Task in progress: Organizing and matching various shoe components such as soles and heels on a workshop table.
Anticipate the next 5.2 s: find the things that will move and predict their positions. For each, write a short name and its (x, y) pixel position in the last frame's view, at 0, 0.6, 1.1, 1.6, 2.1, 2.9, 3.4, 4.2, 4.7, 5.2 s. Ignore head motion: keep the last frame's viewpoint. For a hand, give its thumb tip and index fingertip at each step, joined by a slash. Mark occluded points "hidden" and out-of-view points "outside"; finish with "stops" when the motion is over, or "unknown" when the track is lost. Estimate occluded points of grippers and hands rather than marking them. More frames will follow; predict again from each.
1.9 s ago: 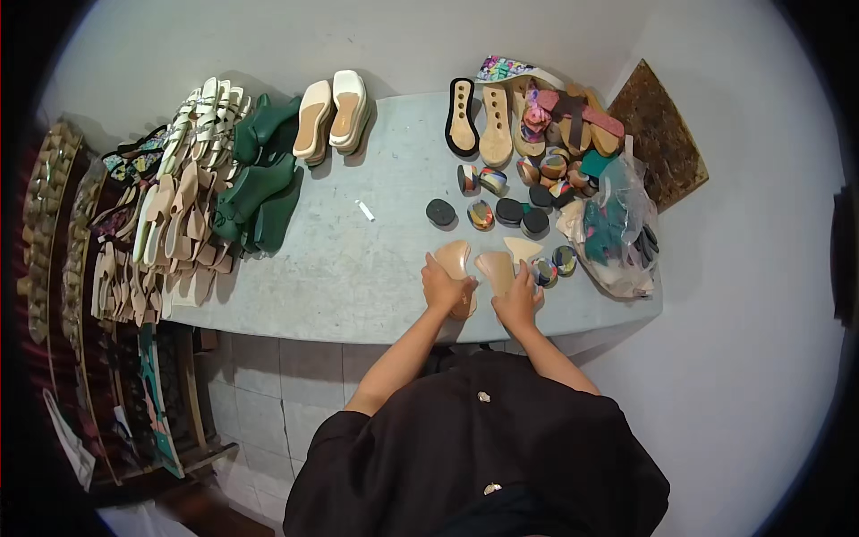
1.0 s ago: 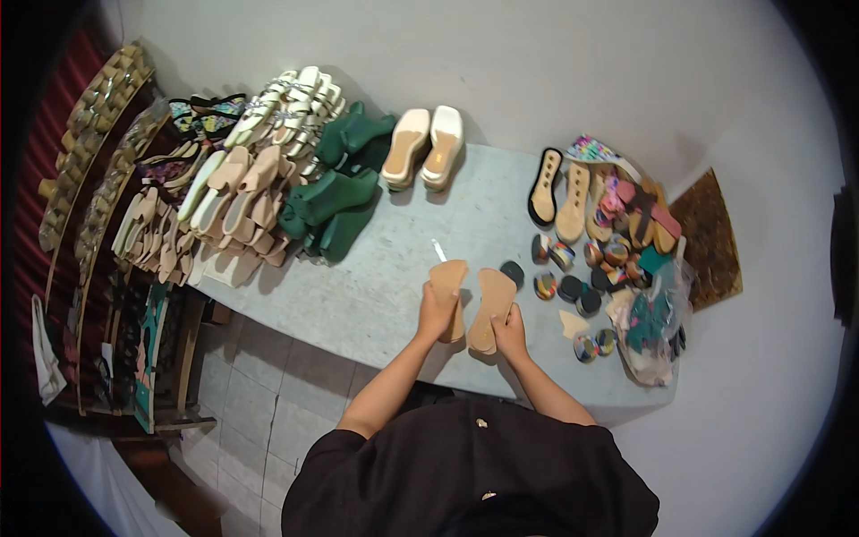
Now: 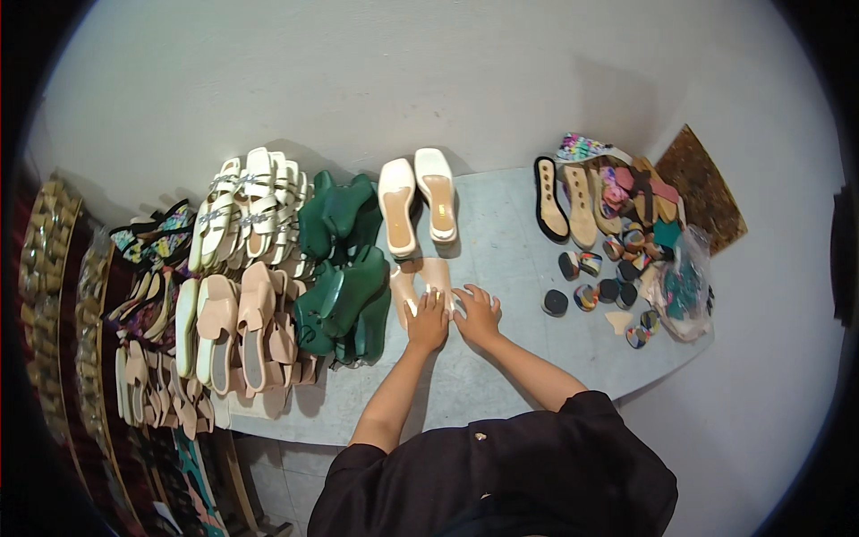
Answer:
black-edged wooden sole: (549, 199) (549, 199) (549, 199) (544, 203) (547, 206) (492, 373) (502, 370) (503, 372) (513, 365) (521, 366)
light wooden sole with holes: (580, 205) (580, 205) (580, 205) (580, 204) (584, 203) (529, 357) (524, 354) (539, 348) (530, 365) (520, 377)
left hand: (447, 313)/(443, 292) (513, 318)/(509, 312) (553, 297)/(545, 279) (542, 235)/(537, 255) (540, 237)/(531, 245) (528, 388)/(530, 389) (548, 371)/(556, 377) (489, 353)/(483, 317) (502, 379)/(470, 372) (500, 370)/(474, 370)
right hand: (456, 316)/(456, 292) (583, 334)/(598, 315) (611, 302)/(622, 277) (580, 251)/(581, 229) (572, 241)/(590, 224) (536, 377)/(545, 354) (547, 354)/(536, 327) (537, 386)/(525, 370) (547, 346)/(535, 339) (524, 416)/(506, 384)

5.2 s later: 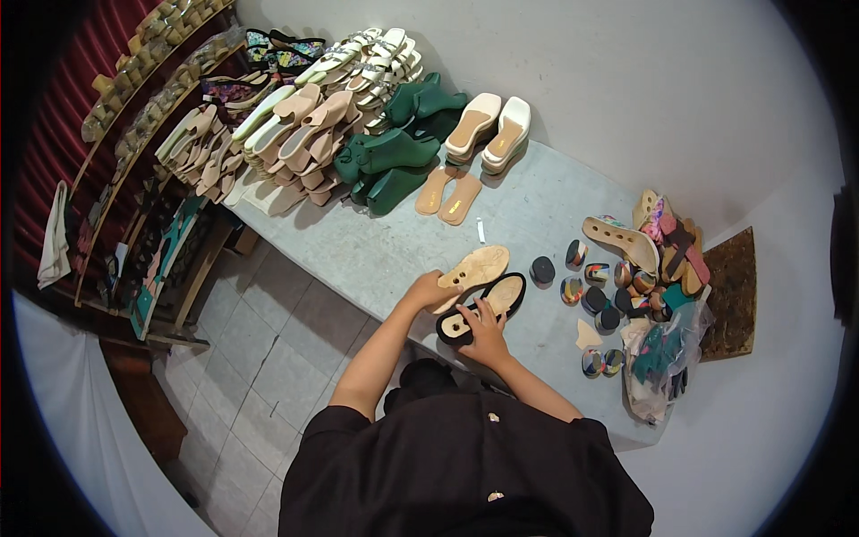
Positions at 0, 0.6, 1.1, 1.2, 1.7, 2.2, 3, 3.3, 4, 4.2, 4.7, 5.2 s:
tan insole: (432, 189) (432, 189) (432, 189) (437, 189) (477, 191) (529, 296) stops
tan insole: (460, 197) (460, 197) (460, 197) (463, 199) (504, 202) (553, 318) (556, 324) stops
black-edged wooden sole: (482, 307) (462, 286) (457, 296) (457, 296) (457, 296) (457, 296) (461, 216) (464, 213) (463, 204) stops
light wooden sole with holes: (468, 275) (406, 240) (404, 227) (404, 227) (404, 227) (404, 227) (426, 190) (429, 191) (436, 188) stops
white floral wedge sole: (621, 240) (621, 240) (621, 240) (621, 240) (621, 240) (621, 240) (621, 240) (621, 240) (621, 240) (621, 240) (619, 248) (595, 221)
left hand: (462, 292)/(444, 283) (425, 277)/(420, 271) (437, 216)/(427, 201) (435, 215)/(425, 202) (474, 228)/(477, 219) (448, 270)/(460, 252) (413, 236)/(424, 217) (412, 237)/(423, 218) (423, 252)/(425, 225) (455, 248)/(455, 224) (513, 267)/(515, 244) (562, 257)/(558, 213)
right hand: (452, 351)/(458, 306) (432, 334)/(431, 290) (465, 233)/(472, 232) (464, 222)/(473, 222) (505, 225)/(519, 222) (512, 325)/(541, 324) (432, 254)/(446, 223) (437, 250)/(450, 223) (491, 279)/(517, 261) (553, 290)/(570, 278) (639, 271)/(652, 273) (611, 226)/(624, 217)

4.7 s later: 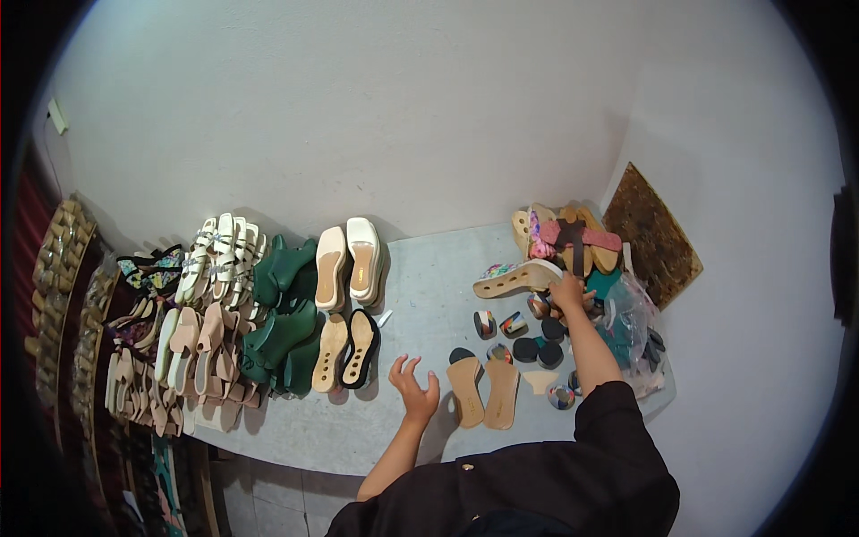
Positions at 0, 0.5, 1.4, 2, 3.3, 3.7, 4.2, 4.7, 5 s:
white floral wedge sole: (518, 279) (466, 300) (413, 351) (401, 366) (295, 392) (331, 347) (294, 359) stops
pink and purple wedge sole: (534, 232) (534, 232) (542, 231) (515, 237) (417, 386) (416, 389) (420, 363) (290, 400) (289, 399)
left hand: (430, 377)/(417, 360) (463, 343)/(434, 311) (401, 355)/(414, 354) (390, 369)/(402, 367) (307, 395)/(312, 386) (340, 348)/(369, 343) (347, 366)/(370, 357) (304, 450)/(302, 386) (289, 425)/(303, 413)
right hand: (550, 283)/(563, 273) (483, 295)/(491, 277) (536, 261)/(531, 250) (528, 278)/(548, 252) (438, 411)/(457, 387) (438, 412)/(460, 386) (446, 397)/(474, 368) (324, 383)/(321, 352) (314, 364)/(313, 344)

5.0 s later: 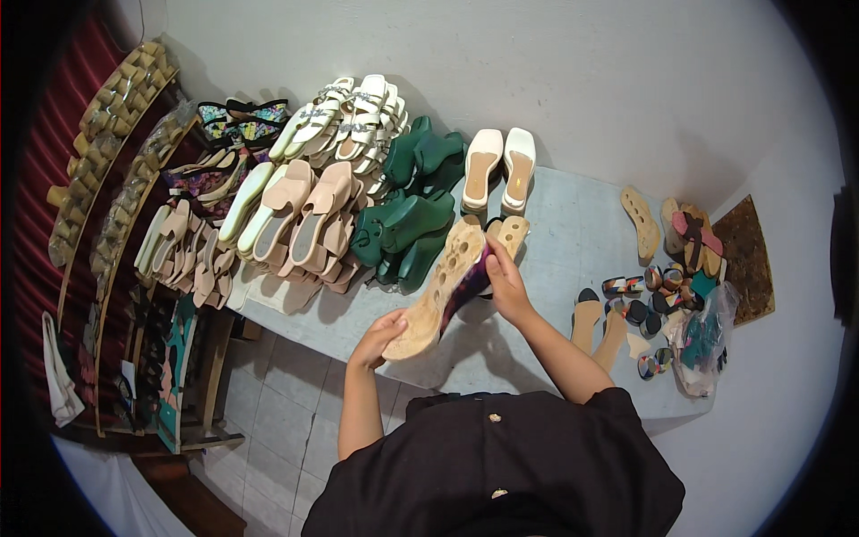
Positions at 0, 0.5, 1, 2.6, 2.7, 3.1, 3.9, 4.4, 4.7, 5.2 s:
white floral wedge sole: (507, 239) (500, 255) (501, 252) (494, 251) stops
pink and purple wedge sole: (440, 291) (449, 259) (459, 248) (461, 249) (462, 249) (457, 248) stops
left hand: (406, 321)/(418, 311) (422, 282)/(428, 276) (439, 266)/(438, 264) (470, 288)/(438, 263) (470, 288)/(438, 262) (466, 288)/(434, 263) (457, 289)/(436, 266) (448, 283)/(423, 257) (444, 286)/(424, 259) (540, 312)/(547, 294)
right hand: (489, 258)/(479, 237) (480, 299)/(480, 272) (500, 303)/(492, 281) (495, 272)/(496, 262) (495, 272)/(497, 262) (493, 271)/(494, 260) (489, 274)/(493, 264) (493, 269)/(504, 260) (525, 280)/(545, 265) (621, 309)/(630, 299)

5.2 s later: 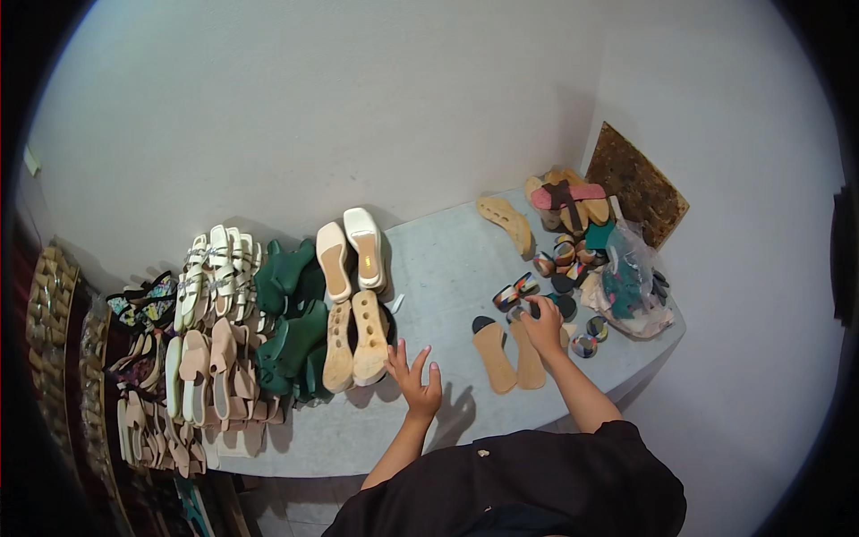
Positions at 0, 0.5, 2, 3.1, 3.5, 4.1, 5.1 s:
plain wooden wedge sole: (509, 224) (510, 222) (476, 336) (442, 390) (448, 373) (445, 369) (451, 361)
pale wooden heeled sole: (538, 197) (538, 197) (538, 199) (500, 289) (494, 244) stops
pink sole with brown strap: (566, 195) (566, 195) (566, 195) (566, 195) (566, 195) (578, 192) (578, 240)
brown wooden wedge sole: (569, 211) (569, 211) (569, 211) (569, 211) (569, 211) (560, 216) (558, 257)
plain wooden wedge sole: (595, 207) (595, 207) (595, 207) (595, 207) (595, 207) (595, 207) (580, 189)
left hand: (433, 368)/(429, 350) (431, 386)/(426, 373) (465, 345)/(467, 338) (431, 393)/(438, 391) (435, 378)/(442, 376) (433, 375)/(439, 371) (440, 368)/(442, 363)
right hand: (523, 315)/(527, 301) (519, 250)/(530, 236) (552, 218)/(553, 209) (526, 328)/(519, 301) (545, 249)/(547, 233) (577, 203)/(584, 196) (585, 210)/(594, 198)

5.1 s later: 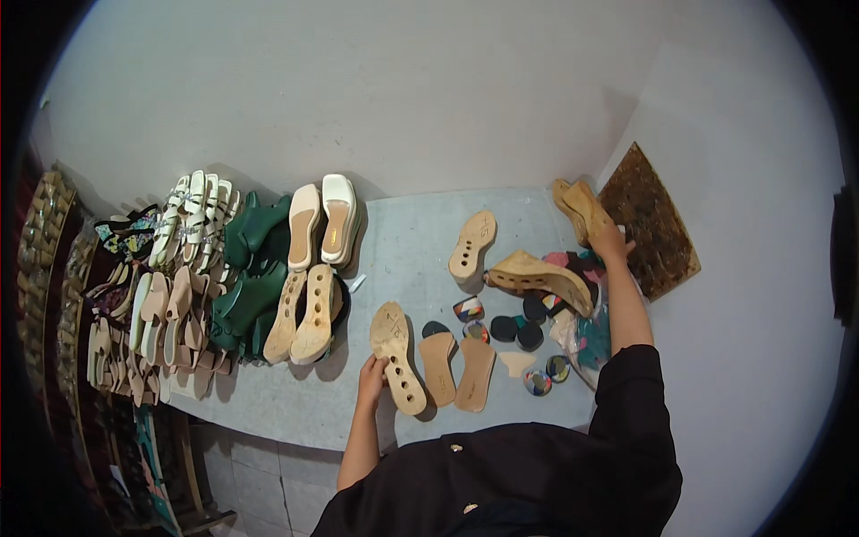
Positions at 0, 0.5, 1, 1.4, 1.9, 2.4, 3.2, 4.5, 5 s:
plain wooden wedge sole: (396, 357) (398, 356) (389, 351) (389, 348) (368, 384) (366, 387) (367, 385) (275, 308) (284, 307)
plain wooden wedge sole: (585, 211) (599, 191) (544, 286) (412, 390) (390, 395) (372, 402) (351, 413) (212, 372) (233, 346)
left hand: (385, 360)/(390, 355) (387, 359)/(391, 357) (383, 358)/(382, 352) (411, 391)/(380, 361) (383, 428)/(352, 403) (373, 421)/(349, 398) (375, 419)/(383, 401) (270, 335)/(266, 306) (275, 321)/(276, 300)
right hand: (586, 233)/(600, 222) (619, 206)/(635, 198) (575, 205)/(578, 204) (430, 312)/(436, 308) (411, 323)/(414, 322) (412, 361)/(420, 336) (392, 440)/(415, 406) (299, 360)/(320, 330) (304, 347)/(323, 319)

